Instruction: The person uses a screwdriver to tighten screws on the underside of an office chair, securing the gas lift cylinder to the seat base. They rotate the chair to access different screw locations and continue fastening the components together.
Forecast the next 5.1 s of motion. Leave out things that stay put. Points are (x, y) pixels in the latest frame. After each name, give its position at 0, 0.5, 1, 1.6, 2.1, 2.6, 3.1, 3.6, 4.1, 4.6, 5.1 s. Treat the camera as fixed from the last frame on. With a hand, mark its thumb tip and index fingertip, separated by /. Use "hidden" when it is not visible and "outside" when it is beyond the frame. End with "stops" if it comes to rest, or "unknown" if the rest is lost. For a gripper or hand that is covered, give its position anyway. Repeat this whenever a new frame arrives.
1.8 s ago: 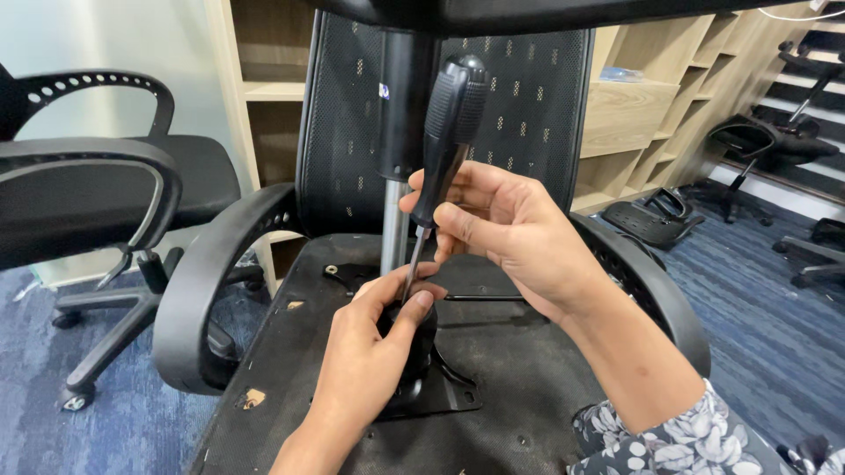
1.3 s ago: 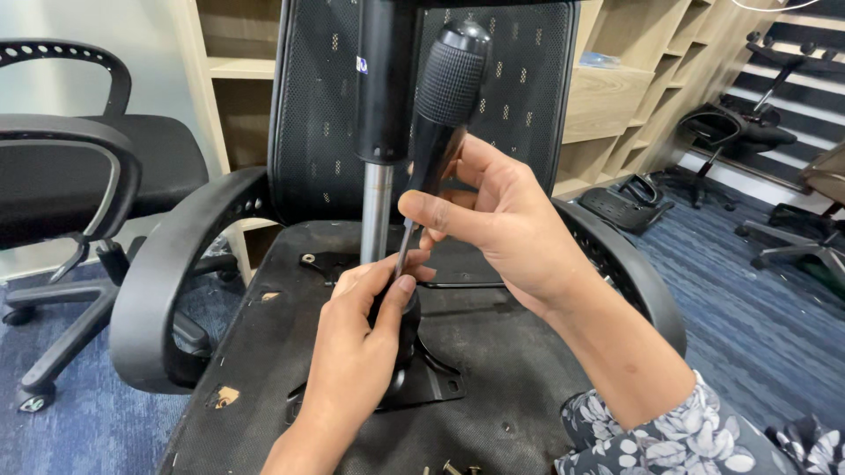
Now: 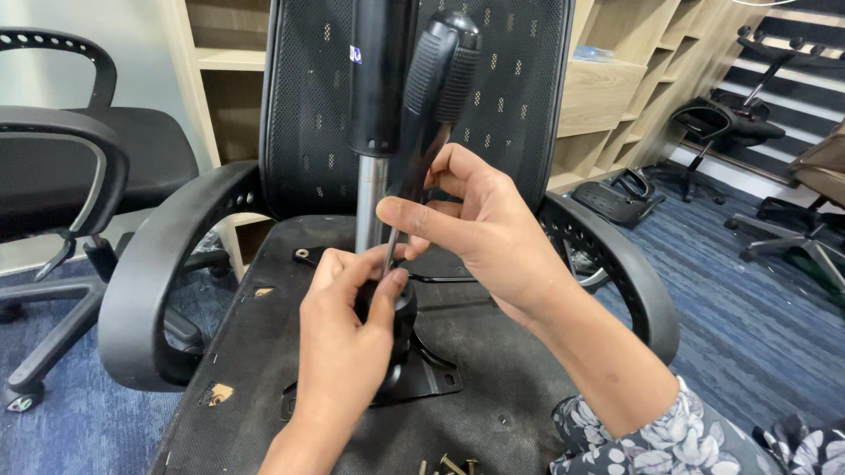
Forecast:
black-handled screwdriver: (424, 136) (441, 143) (392, 141) (426, 138) (451, 145) (437, 141) (412, 137) (413, 143) (409, 138) (458, 151) (454, 149)
left hand: (399, 277)/(398, 251) (400, 279)/(395, 259) (395, 278)/(398, 259) (393, 264)/(399, 251) (399, 258)/(388, 252) (398, 259)/(393, 258) (393, 265)/(387, 258) (392, 272)/(400, 251) (394, 273)/(402, 253) (393, 276)/(388, 268) (392, 279)/(391, 267)
right hand: (393, 210)/(403, 189) (401, 221)/(394, 188) (403, 219)/(372, 168) (408, 215)/(385, 175) (434, 216)/(412, 161) (404, 208)/(391, 164) (383, 216)/(384, 175) (396, 205)/(387, 166) (408, 201)/(379, 149) (417, 199)/(395, 167) (399, 195)/(417, 171)

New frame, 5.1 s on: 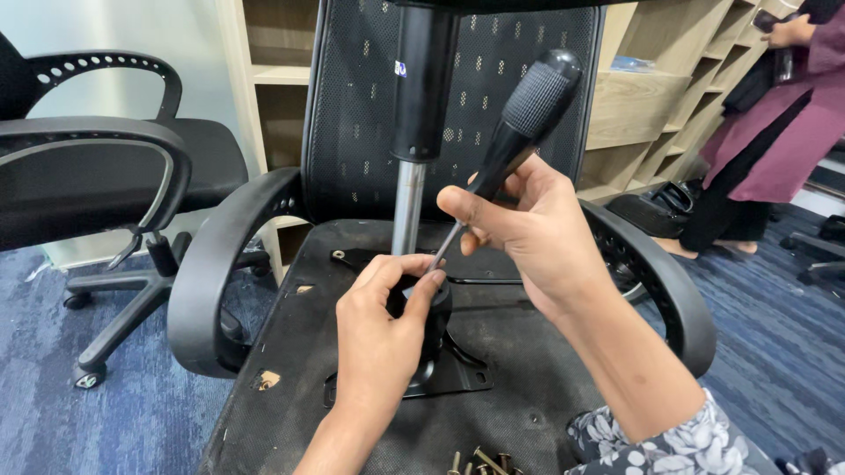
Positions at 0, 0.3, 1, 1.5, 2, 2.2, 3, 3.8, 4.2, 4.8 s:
black-handled screwdriver: (502, 156) (491, 149) (493, 156) (469, 152) (492, 153) (485, 148) (485, 152) (483, 146) (481, 152) (473, 161)
left hand: (434, 278)/(433, 267) (430, 272)/(440, 256) (428, 272)/(436, 252) (433, 275)/(434, 262) (437, 272)/(442, 261) (434, 267)/(444, 262) (428, 271)/(448, 260) (419, 275)/(441, 259) (417, 278)/(444, 258) (426, 272)/(436, 256)
right hand: (447, 198)/(464, 176) (479, 202)/(459, 163) (468, 203)/(464, 172) (458, 211)/(439, 158) (482, 207)/(460, 155) (464, 206)/(453, 162) (463, 194)/(450, 174) (466, 195)/(447, 176) (452, 204)/(450, 185) (467, 222)/(444, 187)

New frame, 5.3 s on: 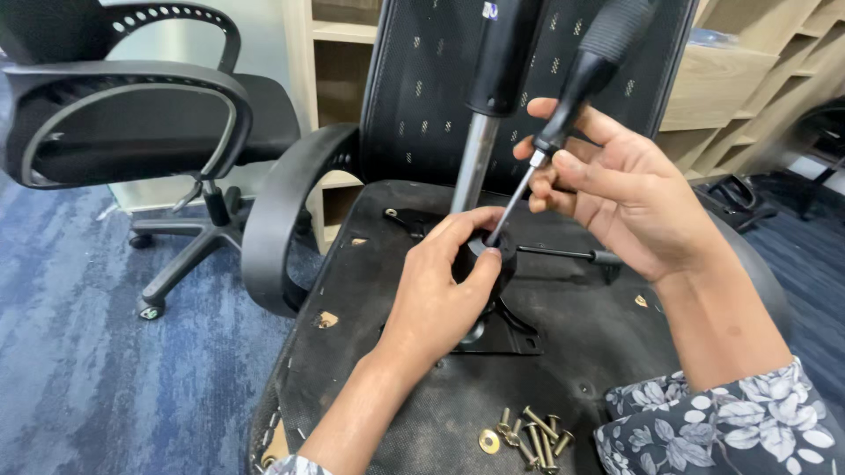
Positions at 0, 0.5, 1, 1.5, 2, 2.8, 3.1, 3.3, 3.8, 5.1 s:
black-handled screwdriver: (561, 119) (617, 117) (588, 107) (595, 105) (580, 110) (588, 99) (587, 98) (583, 100) (570, 98) (542, 304)
chair base with gas lift and mounting plate: (485, 119) (486, 115) (487, 113) (492, 114) (493, 114) (496, 116) (495, 116) (494, 116) (495, 115) (503, 125)
left hand: (491, 251)/(498, 212) (496, 256)/(494, 206) (496, 256)/(496, 208) (497, 259)/(487, 195) (501, 256)/(506, 219) (506, 233)/(506, 220) (506, 235)/(507, 219) (502, 229)/(507, 214) (499, 231)/(507, 214) (477, 335)/(432, 247)
right hand: (566, 161)/(539, 116) (558, 159)/(579, 123) (559, 150)/(546, 116) (541, 158)/(559, 121) (557, 146)/(544, 124) (566, 162)/(544, 126) (534, 160)/(537, 127) (562, 162)/(542, 123) (540, 157)/(528, 128) (509, 318)/(523, 308)

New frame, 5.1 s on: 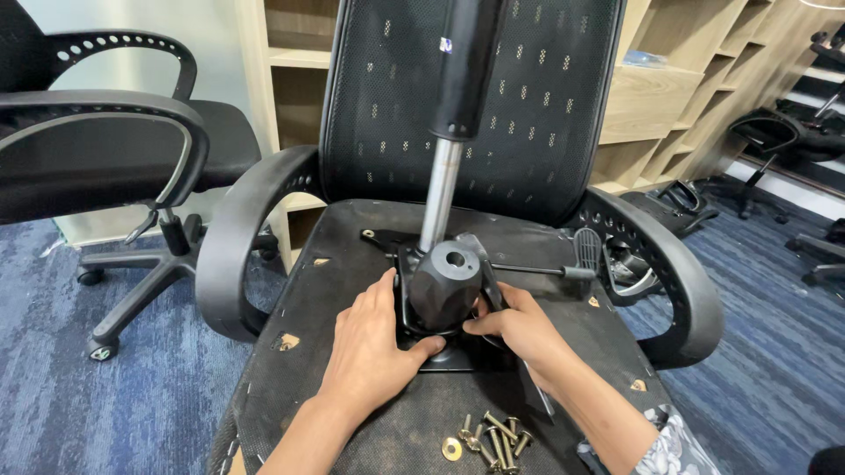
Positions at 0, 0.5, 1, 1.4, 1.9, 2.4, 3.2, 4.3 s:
black-handled screwdriver: (502, 310) (521, 322) (521, 313) (537, 348) (557, 372) (582, 388) (648, 356) (684, 314)
chair base with gas lift and mounting plate: (449, 142) (461, 143) (463, 148) (466, 151) (476, 147) (488, 148) (499, 161) (436, 191)
left hand: (439, 345)/(391, 262) (437, 344)/(386, 335) (440, 348)/(378, 341) (446, 368)/(382, 365) (456, 382)/(389, 396) (479, 389)/(412, 425) (539, 463)/(434, 466) (472, 398)/(383, 397)
right hand: (471, 326)/(484, 316) (487, 341)/(505, 335) (490, 324)/(490, 321) (494, 340)/(490, 332) (510, 357)/(496, 341) (528, 380)/(539, 372) (586, 383)/(626, 375) (594, 352)/(626, 337)

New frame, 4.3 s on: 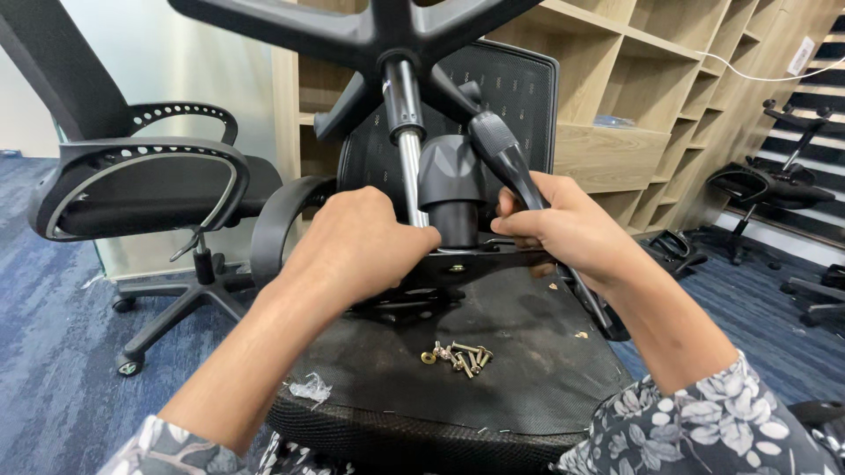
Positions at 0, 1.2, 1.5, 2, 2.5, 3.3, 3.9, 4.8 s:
black-handled screwdriver: (531, 198) (578, 199) (604, 237) (650, 284) (643, 292) (675, 283) (661, 263) (648, 271)
chair base with gas lift and mounting plate: (408, 137) (399, 141) (388, 146) (392, 143) (394, 142) (381, 138) stops
left hand: (427, 233)/(384, 252) (427, 295)/(416, 243) (453, 267)/(419, 252) (437, 261)/(417, 256) (407, 282)/(358, 230) (474, 262)/(459, 230) (487, 265)/(478, 255) (459, 247)/(468, 239)
right hand: (494, 225)/(507, 215) (564, 158)/(561, 188) (630, 206)/(593, 230) (616, 261)/(597, 255) (586, 273)/(590, 268) (604, 261)/(608, 266) (579, 237)/(614, 265) (624, 287)/(620, 246)

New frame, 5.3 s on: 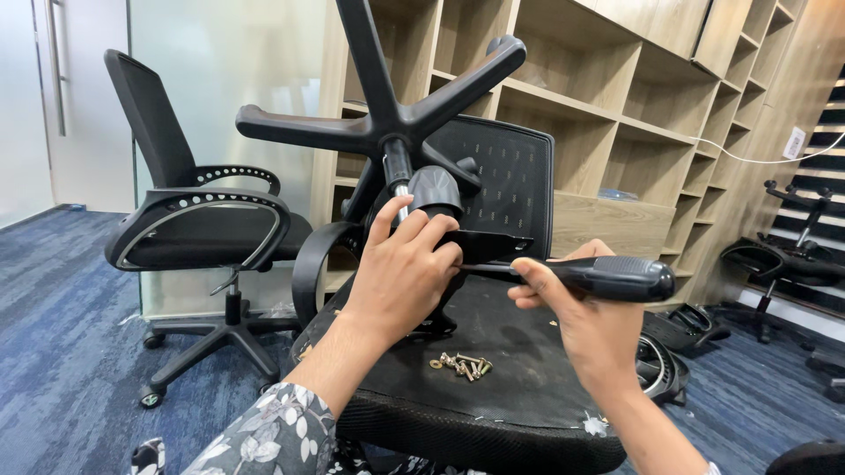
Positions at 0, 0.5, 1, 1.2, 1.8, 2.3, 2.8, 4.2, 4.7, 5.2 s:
black-handled screwdriver: (565, 274) (557, 296) (514, 312) (512, 315) (521, 313) (529, 304) (516, 320) (475, 376) (468, 372) (466, 363)
left hand: (451, 269)/(448, 264) (414, 275)/(440, 247) (397, 300)/(382, 275) (395, 296)/(381, 277) (417, 284)/(399, 266) (412, 281)/(388, 260) (421, 282)/(444, 277) (428, 262)/(438, 266) (428, 259)/(438, 260) (429, 266)/(444, 261)
right hand: (528, 266)/(549, 273) (530, 298)/(539, 284) (488, 314)/(502, 302) (491, 315)/(507, 309) (511, 306)/(513, 301) (557, 306)/(545, 290) (545, 331)/(525, 318) (467, 349)/(461, 375) (468, 340)/(456, 367) (472, 333)/(439, 353)

